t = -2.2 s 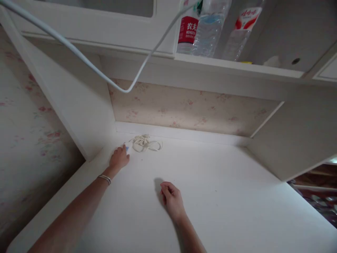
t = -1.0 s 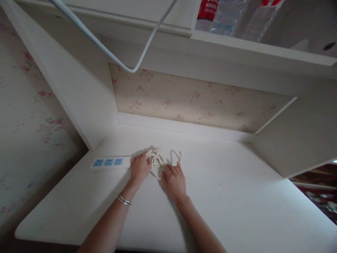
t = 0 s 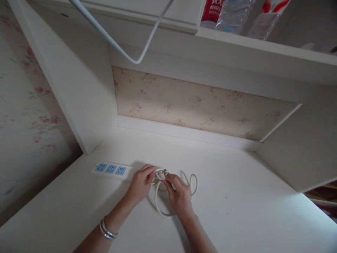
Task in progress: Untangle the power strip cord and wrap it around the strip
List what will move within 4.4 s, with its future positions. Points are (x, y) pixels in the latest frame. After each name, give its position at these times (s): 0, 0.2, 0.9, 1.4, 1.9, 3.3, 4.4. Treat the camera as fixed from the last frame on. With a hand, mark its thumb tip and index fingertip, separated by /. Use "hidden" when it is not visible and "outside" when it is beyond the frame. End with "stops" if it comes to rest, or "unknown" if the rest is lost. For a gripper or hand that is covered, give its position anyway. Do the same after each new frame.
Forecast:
white power strip with blue sockets and cord: (114, 169) (115, 169) (115, 168) (114, 168) (116, 169) (123, 167) (126, 164)
left hand: (155, 171)/(162, 170) (155, 172)/(161, 170) (155, 171)/(156, 173) (154, 171)/(155, 173) (155, 173)/(157, 173) (161, 176)/(159, 170) (162, 181)/(164, 173)
right hand: (167, 181)/(164, 178) (165, 183)/(159, 180) (164, 179)/(170, 177) (162, 179)/(166, 180) (164, 181)/(165, 165) (164, 182)/(164, 178) (164, 180)/(162, 178)

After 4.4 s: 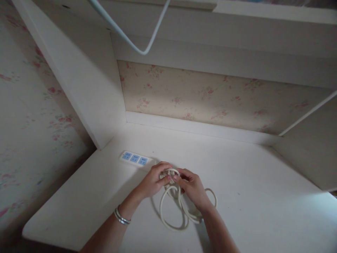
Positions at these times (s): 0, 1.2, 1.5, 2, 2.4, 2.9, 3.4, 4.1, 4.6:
left hand: (173, 177)/(174, 169) (172, 176)/(174, 171) (172, 175)/(172, 174) (173, 174)/(171, 173) (167, 167)/(165, 160) (164, 170)/(161, 157) (167, 174)/(166, 167) (174, 172)/(171, 171) (170, 169)/(169, 161)
right hand: (175, 176)/(172, 173) (178, 177)/(174, 176) (178, 175)/(175, 174) (179, 175)/(177, 175) (180, 171)/(179, 172) (163, 201)/(163, 187) (200, 187)/(190, 183) (193, 199)/(188, 197) (183, 185)/(179, 178)

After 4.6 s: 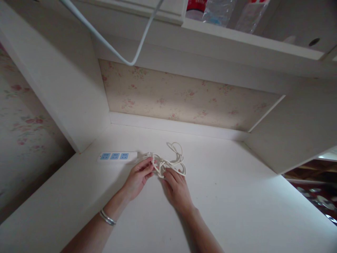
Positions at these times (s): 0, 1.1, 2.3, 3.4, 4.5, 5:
left hand: (154, 166)/(153, 159) (164, 181)/(166, 170) (146, 159)/(146, 155) (149, 161)/(150, 160) (152, 166)/(154, 159) (153, 164)/(153, 160)
right hand: (167, 180)/(163, 174) (169, 178)/(165, 175) (152, 172)/(152, 165) (155, 174)/(152, 168) (167, 165)/(162, 163) (163, 169)/(164, 166)

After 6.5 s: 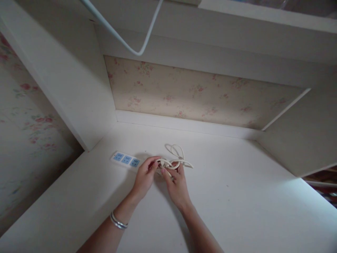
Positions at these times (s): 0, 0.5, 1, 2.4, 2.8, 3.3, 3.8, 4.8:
left hand: (159, 162)/(161, 158) (160, 164)/(161, 160) (158, 162)/(160, 160) (170, 174)/(173, 171) (162, 166)/(163, 165) (159, 162)/(162, 169) (165, 168)/(168, 167) (174, 181)/(177, 180)
right hand: (165, 170)/(161, 165) (174, 167)/(170, 174) (180, 165)/(175, 170) (176, 168)/(172, 168) (178, 169)/(175, 173) (181, 169)/(182, 160) (181, 166)/(178, 162) (181, 168)/(179, 158)

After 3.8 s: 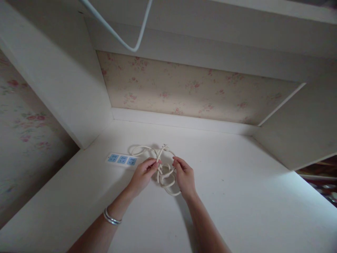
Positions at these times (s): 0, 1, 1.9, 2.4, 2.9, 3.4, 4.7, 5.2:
left hand: (159, 163)/(162, 163) (168, 176)/(172, 175) (152, 158)/(152, 163) (161, 172)/(165, 164) (161, 166)/(164, 162) (160, 166)/(163, 160) (161, 170)/(165, 161) (153, 164)/(156, 154)
right hand: (176, 162)/(173, 158) (175, 164)/(174, 154) (177, 172)/(178, 166) (181, 161)/(186, 157) (186, 157)/(183, 156) (180, 160)/(184, 152) (175, 162)/(169, 171) (159, 179)/(159, 181)

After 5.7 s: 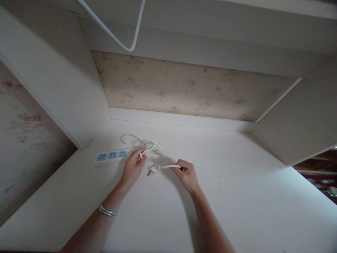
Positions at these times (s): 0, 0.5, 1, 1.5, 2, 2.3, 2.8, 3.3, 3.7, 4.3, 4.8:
left hand: (146, 158)/(145, 148) (153, 162)/(151, 153) (148, 166)/(156, 165) (150, 163)/(152, 161) (152, 162)/(150, 156) (155, 163)/(150, 156) (154, 164)/(156, 162) (154, 163)/(156, 158) (154, 166)/(157, 163) (156, 166)/(158, 165) (154, 163)/(155, 161)
right hand: (169, 166)/(174, 175) (200, 152)/(198, 152) (190, 153)/(190, 156) (188, 152)/(184, 153) (190, 151)/(187, 150) (173, 157)/(169, 156) (168, 161)/(164, 159) (166, 162)/(165, 159) (171, 159)/(167, 159) (166, 163)/(162, 161) (168, 162)/(166, 155)

